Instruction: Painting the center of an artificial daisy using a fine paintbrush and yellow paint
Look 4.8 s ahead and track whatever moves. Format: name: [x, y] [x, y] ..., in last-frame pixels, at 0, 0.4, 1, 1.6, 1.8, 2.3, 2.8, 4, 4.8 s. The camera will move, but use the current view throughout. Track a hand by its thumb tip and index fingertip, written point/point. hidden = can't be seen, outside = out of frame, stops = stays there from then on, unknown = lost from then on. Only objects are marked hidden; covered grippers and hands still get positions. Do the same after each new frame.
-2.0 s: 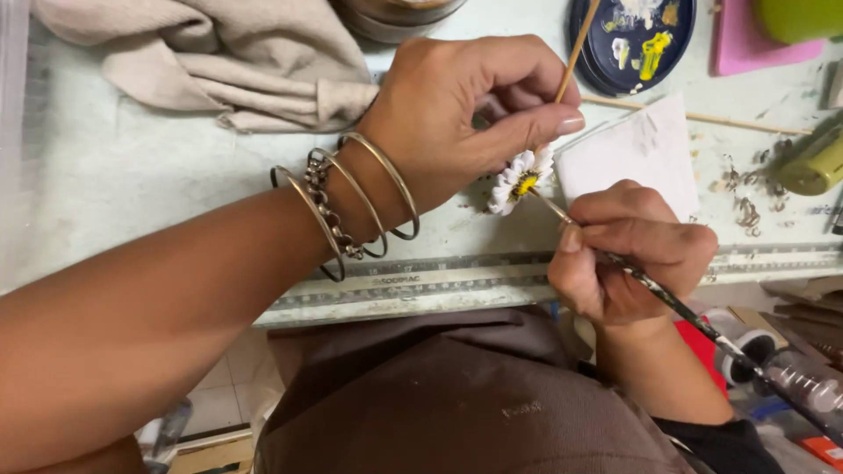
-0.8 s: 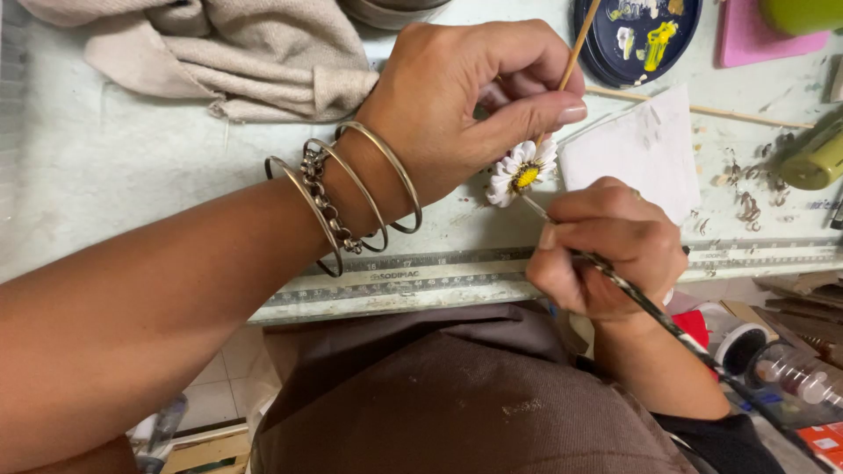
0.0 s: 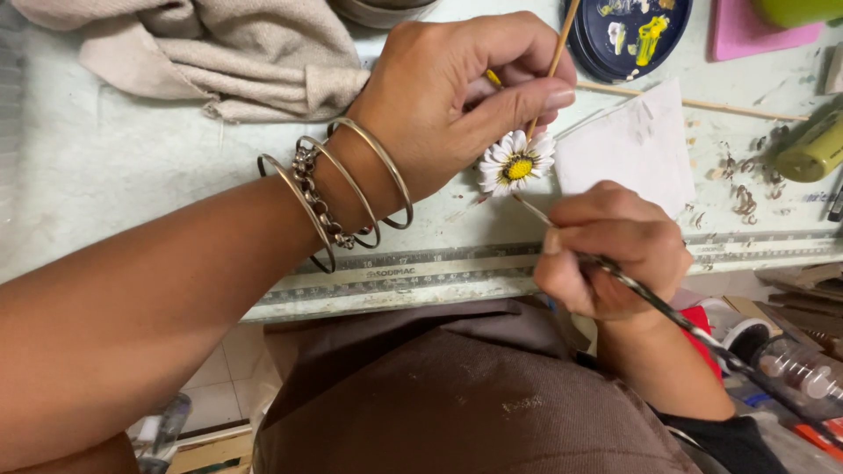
white artificial daisy on a wooden skewer: [518, 166] [521, 163] [526, 160] [598, 115] [612, 119] [599, 127] [593, 135] [582, 137] [579, 136]
fine paintbrush with paint-spattered dark handle: [677, 319] [686, 320] [694, 307] [801, 231] [776, 274] [746, 222] [806, 189] [739, 233] [727, 248]
left hand: [569, 91]/[554, 104] [566, 85]/[558, 97] [568, 76]/[559, 85] [584, 44]/[556, 19] [589, 69]/[551, 32] [572, 92]/[540, 44] [570, 87]/[544, 47] [564, 88]/[550, 53] [560, 86]/[548, 56]
right hand: [550, 228]/[554, 238] [549, 211]/[547, 230] [583, 205]/[589, 225] [705, 155]/[717, 168] [693, 178]/[689, 170] [643, 155]/[640, 154] [728, 131]/[733, 140] [641, 173]/[651, 172] [625, 177]/[637, 178]

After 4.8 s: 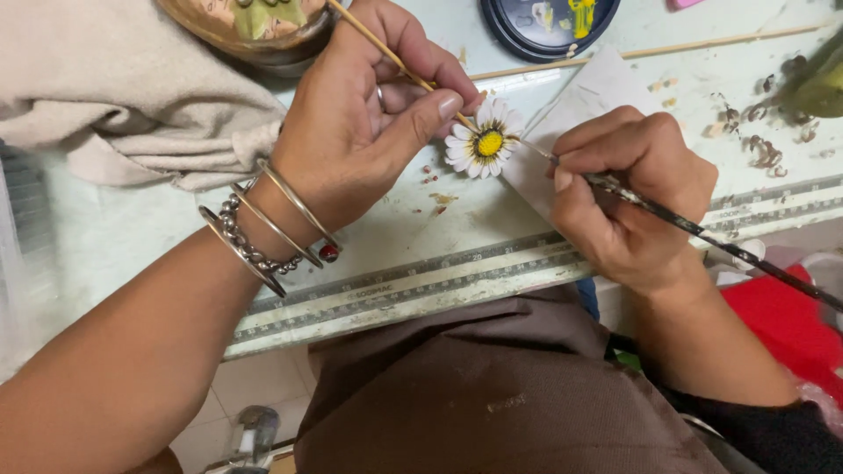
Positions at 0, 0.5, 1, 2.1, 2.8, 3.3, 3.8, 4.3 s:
fine paintbrush with paint-spattered dark handle: [685, 224] [684, 226] [677, 218] [661, 239] [662, 266] [661, 281] [658, 283] [649, 293]
right hand: [564, 166]/[580, 164] [573, 169]/[586, 173] [566, 166]/[582, 168] [548, 181]/[563, 181] [545, 205]/[544, 211] [550, 204]/[536, 212] [552, 201]/[536, 212] [532, 201]/[534, 210]

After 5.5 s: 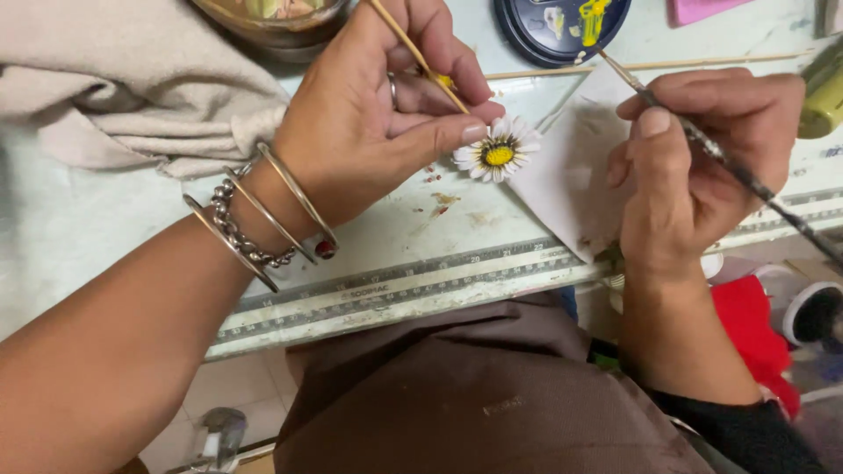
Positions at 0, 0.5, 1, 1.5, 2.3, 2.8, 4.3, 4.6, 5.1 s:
white artificial daisy on a wooden skewer: [498, 151] [492, 143] stops
fine paintbrush with paint-spattered dark handle: [735, 169] [709, 134] [689, 252] [625, 305] [630, 308] [629, 310] [605, 303] [604, 304] [601, 308]
left hand: [492, 129]/[446, 67] [476, 102]/[449, 63] stops
right hand: [663, 104]/[680, 101] [618, 75]/[624, 72] [592, 175]/[620, 178] [531, 207]/[545, 211] [522, 213]/[541, 216] [530, 207]/[546, 211] [516, 210]/[542, 214] [516, 212]/[547, 218] [511, 222]/[533, 219]

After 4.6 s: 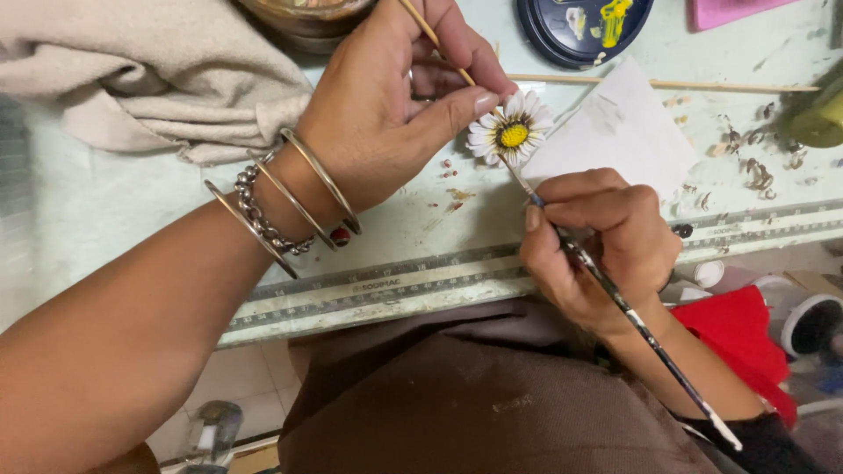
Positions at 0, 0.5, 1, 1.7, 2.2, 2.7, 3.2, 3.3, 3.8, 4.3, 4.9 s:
white artificial daisy on a wooden skewer: [512, 133] [513, 133] [513, 132] [515, 131] [516, 131] [517, 129] [517, 131] [518, 132] [487, 172] [480, 176] [477, 175]
fine paintbrush with paint-spattered dark handle: [620, 303] [617, 307] [620, 302] [601, 296] [606, 296] [612, 294] [606, 292] [611, 292] [716, 204] [667, 202] [665, 218]
left hand: [497, 95]/[465, 60] [497, 96]/[465, 60] [496, 95]/[461, 60] [495, 94]/[461, 58] [494, 95]/[462, 58] [495, 96]/[463, 58] [498, 95]/[462, 60] [498, 93]/[464, 57] [512, 110]/[534, 53] [512, 122]/[535, 53] [509, 119]/[533, 55]
right hand: [535, 209]/[565, 215] [529, 219]/[551, 216] [533, 216]/[553, 213] [522, 207]/[542, 209] [526, 209]/[547, 207] [529, 205]/[553, 205] [522, 204]/[546, 201] [528, 209]/[550, 206] [666, 192]/[644, 176] [557, 174]/[555, 161] [564, 180]/[562, 166]

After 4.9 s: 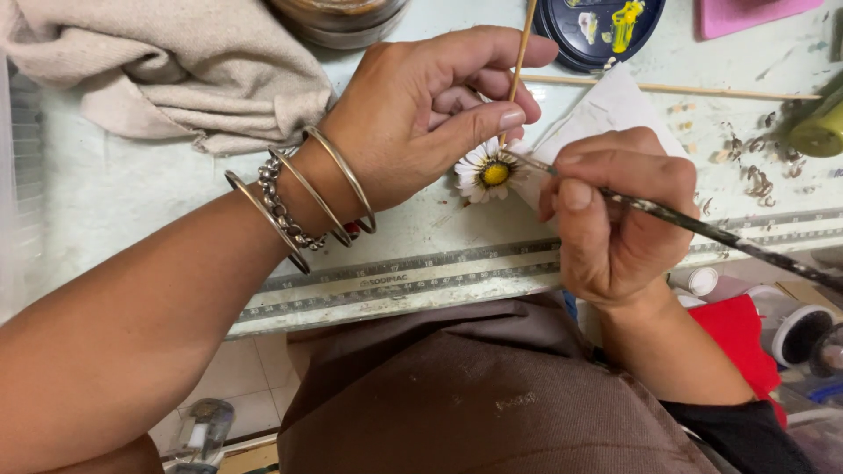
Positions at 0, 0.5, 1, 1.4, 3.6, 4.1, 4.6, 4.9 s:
white artificial daisy on a wooden skewer: [493, 171] [494, 171] [497, 172] [501, 173] [508, 218] stops
fine paintbrush with paint-spattered dark handle: [676, 217] [678, 219] [758, 159] [808, 174] hidden [678, 120] [635, 117] [608, 116]
small dark paint bottle with flip cap: hidden hidden hidden hidden [476, 72] [497, 93] [517, 133] [507, 116]
left hand: [523, 118]/[549, 56] [526, 117]/[550, 59] [526, 115]/[547, 65] [527, 121]/[547, 66] [526, 138]/[442, 8] [545, 130]/[509, 72] [554, 163]/[544, 111] [536, 132]/[542, 115]
right hand: [577, 178]/[575, 165] [592, 184]/[590, 170] [708, 135]/[706, 134] [784, 151]/[793, 140] unknown

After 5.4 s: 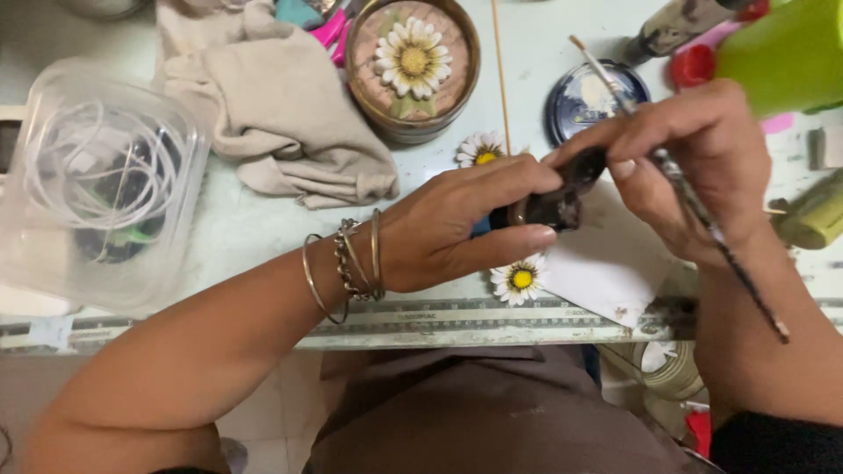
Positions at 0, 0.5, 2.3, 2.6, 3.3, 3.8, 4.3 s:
fine paintbrush with paint-spattered dark handle: [678, 182] [829, 168] hidden hidden [731, 282] [733, 268] [719, 264]
small dark paint bottle with flip cap: [543, 208] [555, 186] [501, 166] [510, 173] [491, 205] stops
left hand: [544, 234]/[563, 203] [540, 215]/[563, 162] [531, 188]/[502, 147] [537, 194]/[510, 148] [550, 211]/[522, 168] [550, 220]/[515, 199] [537, 228]/[519, 211]
right hand: [618, 157]/[617, 159] [787, 160]/[679, 134] unknown

